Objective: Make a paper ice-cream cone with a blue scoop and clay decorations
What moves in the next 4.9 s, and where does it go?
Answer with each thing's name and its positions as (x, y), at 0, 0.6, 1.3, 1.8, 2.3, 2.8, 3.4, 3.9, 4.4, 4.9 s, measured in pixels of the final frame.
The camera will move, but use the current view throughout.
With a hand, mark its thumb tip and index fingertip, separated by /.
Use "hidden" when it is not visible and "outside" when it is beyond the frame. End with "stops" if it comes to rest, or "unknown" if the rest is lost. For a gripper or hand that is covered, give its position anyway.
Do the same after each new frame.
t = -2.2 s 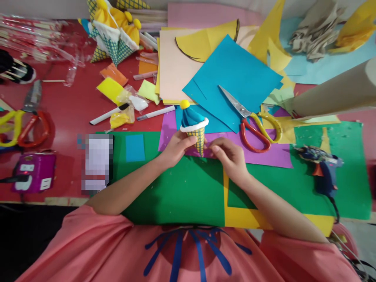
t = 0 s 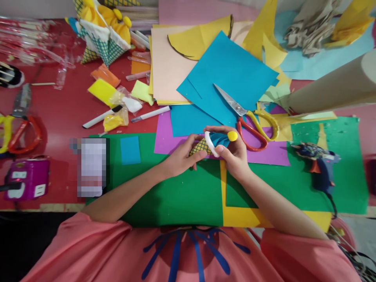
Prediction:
paper ice-cream cone with blue scoop: (212, 143) (210, 142) (210, 141) (210, 140) (208, 140) (202, 135) stops
left hand: (208, 152)/(206, 140) (210, 153)/(205, 143) (205, 147)/(207, 140) (207, 149)/(206, 140) (210, 151)/(204, 138) (212, 153)/(204, 142) (206, 150)/(201, 151) (209, 150)/(205, 147) (203, 145)/(205, 144) (205, 146)/(204, 143)
right hand: (214, 145)/(214, 130) (215, 145)/(216, 128) (218, 146)/(217, 126) (218, 145)/(219, 124) (217, 144)/(219, 122) (217, 138)/(214, 115) (204, 138)/(197, 118) (206, 136)/(198, 118) (215, 130)/(204, 111) (206, 136)/(201, 114)

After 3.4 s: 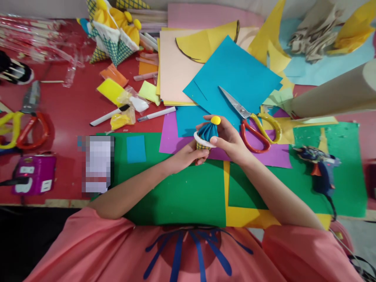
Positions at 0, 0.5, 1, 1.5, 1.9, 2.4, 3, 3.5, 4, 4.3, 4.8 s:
left hand: (211, 150)/(206, 151) (214, 151)/(209, 148) (209, 145)/(210, 145) (211, 147)/(208, 143) (212, 150)/(208, 145) (214, 151)/(207, 148) (210, 146)/(207, 147) (215, 153)/(206, 143) (216, 152)/(207, 143) (217, 152)/(208, 145) (214, 149)/(209, 147)
right hand: (211, 139)/(204, 119) (213, 137)/(205, 119) (221, 131)/(210, 113) (213, 137)/(207, 116) (215, 137)/(208, 114) (210, 143)/(206, 117) (210, 140)/(205, 119) (209, 144)/(206, 118) (209, 143)/(206, 120) (209, 142)/(205, 121) (220, 133)/(208, 116)

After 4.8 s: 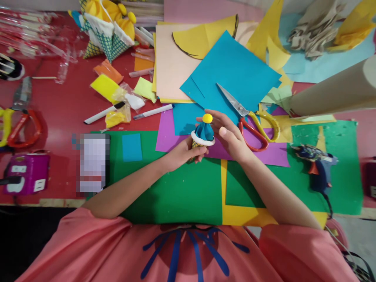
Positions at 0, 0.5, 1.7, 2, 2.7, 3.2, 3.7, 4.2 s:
left hand: (211, 147)/(207, 145) (207, 148)/(205, 147) (204, 144)/(206, 145) (206, 143)/(208, 144) (201, 140)/(206, 145) (200, 138)/(206, 145) (199, 140)/(206, 146) (201, 136)/(206, 146)
right hand: (216, 131)/(205, 113) (211, 136)/(202, 121) (208, 137)/(197, 126) (212, 133)/(199, 125) (208, 136)/(201, 122) (212, 133)/(201, 124) (214, 130)/(201, 127) (208, 135)/(204, 128)

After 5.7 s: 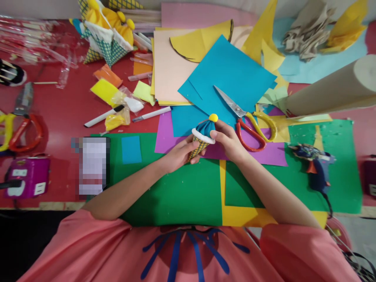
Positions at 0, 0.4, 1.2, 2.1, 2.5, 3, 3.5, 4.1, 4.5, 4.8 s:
left hand: (200, 140)/(204, 142) (202, 141)/(206, 143) (198, 135)/(206, 146) (200, 137)/(207, 144) (202, 141)/(206, 143) (199, 136)/(207, 144) (201, 139)/(207, 141) (200, 139)/(211, 144) (206, 148)/(212, 149) (205, 145)/(213, 146)
right hand: (207, 131)/(203, 129) (205, 132)/(205, 130) (206, 131)/(208, 132) (205, 132)/(201, 130) (205, 131)/(200, 127) (207, 130)/(203, 133) (210, 126)/(206, 130) (207, 133)/(199, 121) (204, 133)/(197, 125) (212, 128)/(198, 121)

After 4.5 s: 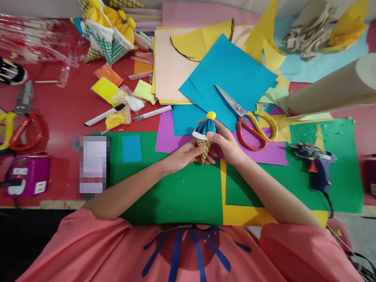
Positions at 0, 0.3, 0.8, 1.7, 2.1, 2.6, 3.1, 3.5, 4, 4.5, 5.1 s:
left hand: (207, 146)/(212, 148) (206, 144)/(213, 145) (206, 145)/(212, 142) (205, 141)/(211, 142) (203, 141)/(212, 143) (203, 141)/(211, 141) (200, 139)/(210, 137) (201, 137)/(210, 139) (198, 133)/(210, 139) (206, 144)/(210, 140) (205, 144)/(212, 137)
right hand: (205, 132)/(198, 124) (213, 127)/(199, 120) (206, 132)/(200, 122) (209, 128)/(206, 131) (210, 127)/(208, 131) (211, 128)/(204, 129) (215, 126)/(208, 126) (215, 126)/(198, 122) (214, 124)/(204, 126) (220, 119)/(199, 124) unknown

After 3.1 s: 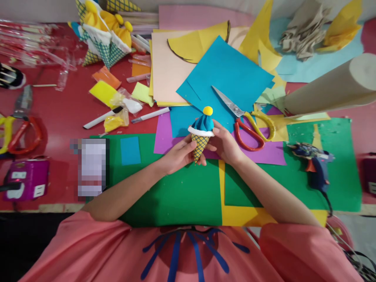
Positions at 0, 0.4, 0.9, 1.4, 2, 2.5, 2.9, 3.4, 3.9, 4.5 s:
paper ice-cream cone with blue scoop: (201, 133) (202, 133) (201, 130) (203, 131) (199, 131) (207, 120) (198, 135) (199, 139) stops
left hand: (197, 141)/(208, 138) (198, 138)/(207, 140) (195, 134)/(207, 140) (203, 145)/(208, 141) (202, 145)/(210, 138) (191, 133)/(194, 134) (192, 132)/(188, 121) (192, 142)/(189, 127) (192, 142)/(191, 131) (192, 141)/(191, 131)
right hand: (212, 128)/(205, 128) (212, 127)/(195, 123) (211, 125)/(202, 127) (217, 121)/(197, 126) unknown

